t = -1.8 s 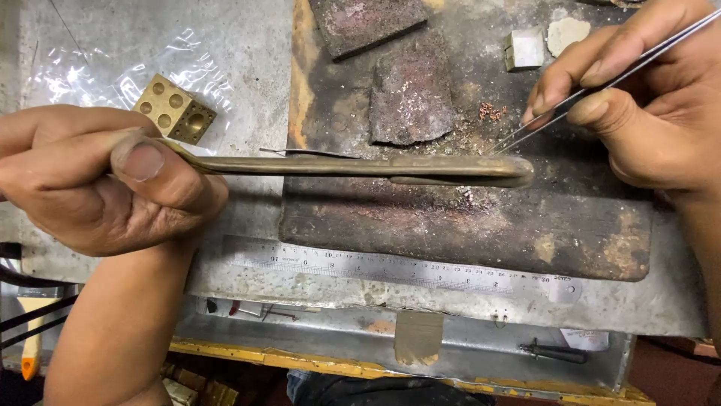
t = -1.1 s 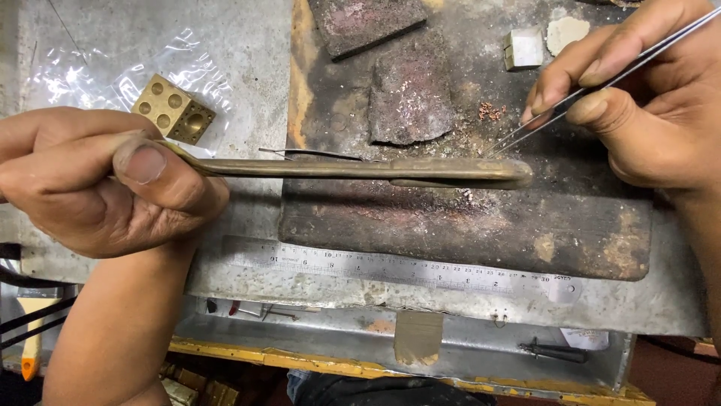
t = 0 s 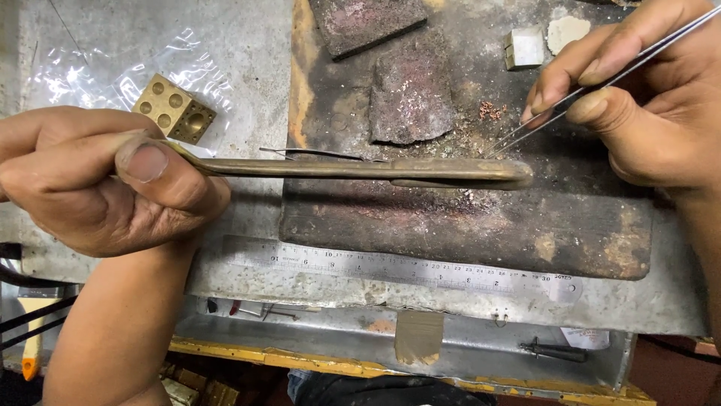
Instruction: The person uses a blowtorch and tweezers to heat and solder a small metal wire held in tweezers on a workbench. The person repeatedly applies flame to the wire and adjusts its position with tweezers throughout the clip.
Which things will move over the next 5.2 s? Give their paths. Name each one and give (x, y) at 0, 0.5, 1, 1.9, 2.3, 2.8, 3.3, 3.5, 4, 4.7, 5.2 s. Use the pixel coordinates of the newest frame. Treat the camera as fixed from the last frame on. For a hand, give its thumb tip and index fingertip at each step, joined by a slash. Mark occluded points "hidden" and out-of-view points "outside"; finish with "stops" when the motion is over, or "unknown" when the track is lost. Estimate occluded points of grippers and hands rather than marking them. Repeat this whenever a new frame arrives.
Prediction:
brass blowtorch with black hose: (304, 168) (306, 169) (305, 169) (294, 139) (305, 174) (304, 164) (305, 167) (304, 166) (300, 144) (301, 151) (258, 90)
long silver tweezers: (613, 76) (613, 77) (612, 77) (610, 78) (610, 78) (610, 78) (610, 78) (610, 78) (610, 77) (619, 68) (645, 78)
left hand: (144, 133)/(158, 172) (143, 134)/(155, 181) (144, 132)/(153, 181) (100, 112)/(121, 140) (144, 141)/(146, 180) (142, 130)/(156, 170) (146, 133)/(158, 176) (144, 133)/(155, 171) (131, 116)/(128, 142) (132, 121)/(154, 155) (104, 58)/(110, 84)
right hand: (584, 103)/(606, 66) (586, 103)/(604, 69) (586, 105)/(607, 66) (585, 104)/(604, 67) (588, 104)/(604, 68) (587, 106)/(606, 65) (586, 105)/(603, 69) (588, 103)/(604, 67) (586, 103)/(604, 66) (604, 87)/(623, 49) (648, 70)/(635, 79)

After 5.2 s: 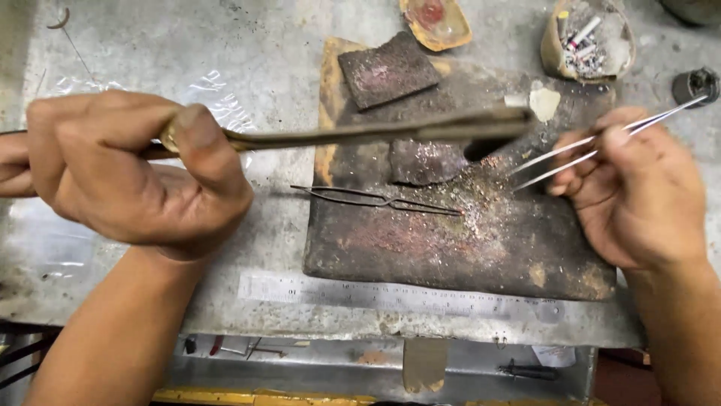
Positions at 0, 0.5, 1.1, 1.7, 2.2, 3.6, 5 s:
brass blowtorch with black hose: (310, 138) (338, 209) (324, 213) (325, 214) (324, 215) (323, 214) (322, 206)
long silver tweezers: (606, 141) (585, 154) stops
left hand: (188, 108)/(170, 127) (239, 174)/(224, 189) (228, 180)/(222, 183) (235, 180)/(224, 188) (224, 182)/(216, 187) (234, 179)/(215, 191) (225, 175)/(218, 181)
right hand: (608, 135)/(599, 141) (570, 156)/(582, 154) stops

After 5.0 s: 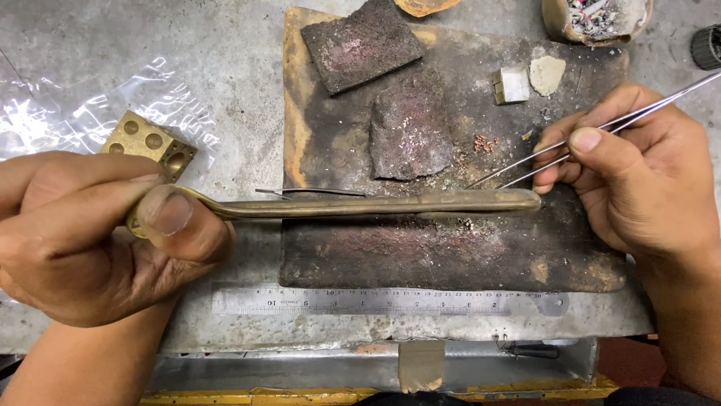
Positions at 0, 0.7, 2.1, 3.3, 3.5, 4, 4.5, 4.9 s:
brass blowtorch with black hose: (293, 209) (294, 214) (292, 216) (291, 210) (290, 204) (293, 210) hidden outside
long silver tweezers: (593, 135) (591, 135) (591, 136) (590, 134) (591, 134) (590, 132) (604, 117) (607, 107)
right hand: (574, 133)/(588, 135) (574, 135)/(583, 136) (573, 136)/(584, 137) (574, 135)/(583, 135) (573, 137)/(584, 135) (571, 136)/(586, 132) (581, 115)/(583, 123) (583, 104)/(587, 111)

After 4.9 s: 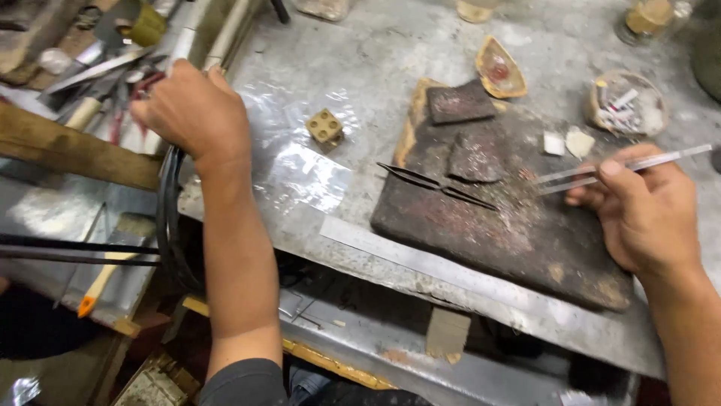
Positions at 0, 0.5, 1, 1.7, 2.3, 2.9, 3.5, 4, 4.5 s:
brass blowtorch with black hose: (201, 62) (275, 87) stops
long silver tweezers: (622, 168) (610, 176) (618, 174) (633, 164) (627, 184) (625, 192) (621, 194) stops
left hand: (214, 69)/(197, 85) (425, 186)/(413, 161) (425, 186)/(424, 176) (431, 183)/(427, 175) (421, 183)/(427, 174) (423, 180)/(425, 171) (421, 179)/(424, 170) (423, 183)/(424, 171) (426, 176)/(420, 173)
right hand: (604, 163)/(608, 169) (605, 176)/(603, 174) (591, 177)/(595, 178) (625, 163)/(617, 162) (614, 188)/(614, 181) (610, 199)/(613, 194) (609, 201)/(608, 193) (613, 201)/(614, 192) (625, 185)/(637, 181)

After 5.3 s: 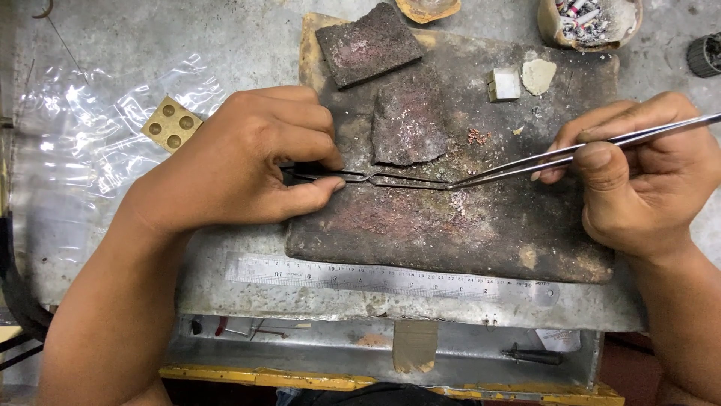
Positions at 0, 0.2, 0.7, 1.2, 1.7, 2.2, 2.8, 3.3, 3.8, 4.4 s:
brass blowtorch with black hose: (3, 220) (3, 220) (3, 220) (3, 220) (3, 220) outside outside outside (221, 135) (246, 157)
long silver tweezers: (588, 149) (587, 148) (586, 150) (591, 146) (684, 105) outside (692, 215) (654, 344) (578, 286) (578, 308)
red lighter: hidden hidden hidden hidden hidden (662, 216) (693, 212) (628, 315) (565, 239) (550, 259)
left hand: (343, 178)/(333, 180) (343, 179)/(330, 182) (343, 181)/(333, 178) (342, 181)/(334, 173) (123, 74)/(146, 35) (19, 150)/outside outside unknown
right hand: (587, 148)/(607, 134) (581, 146)/(600, 133) (578, 147)/(599, 134) (595, 145)/(606, 129) (699, 94)/(683, 78) (709, 116)/(709, 107) (670, 207)/(694, 187) (613, 309)/(608, 222) (576, 230)/(512, 203) (558, 248)/(544, 187)

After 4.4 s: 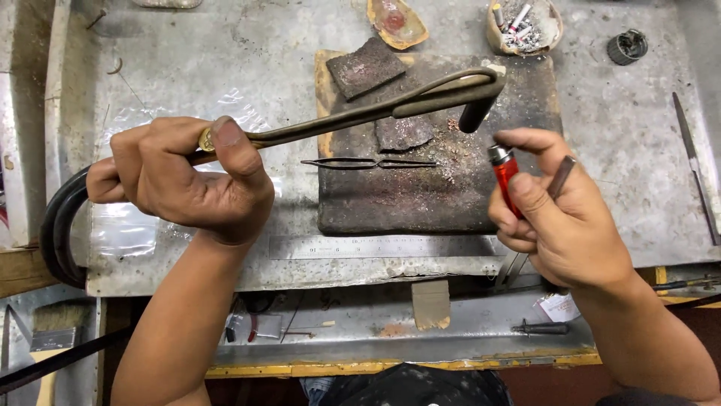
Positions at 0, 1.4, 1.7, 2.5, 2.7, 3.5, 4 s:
brass blowtorch with black hose: (299, 132) (319, 143) (322, 140) (318, 133) (312, 127) (295, 136) (286, 127)
long silver tweezers: (539, 220) (608, 108) (563, 116) (551, 118) (552, 114) (520, 73) (512, 77)
red lighter: (509, 182) (591, 155) hidden hidden hidden hidden hidden
left hand: (214, 125)/(218, 146) (244, 134)/(245, 148) (245, 126)/(243, 137) (251, 118)/(235, 136) (238, 113)/(226, 128) (219, 124)/(203, 133) (199, 117)/(190, 125)
right hand: (516, 179)/(501, 141) (633, 79)/(635, 84) (550, 134)/(563, 110) (529, 132)/(552, 116) (535, 127)/(556, 111) (501, 86)/(514, 70) (499, 88)/(513, 73)

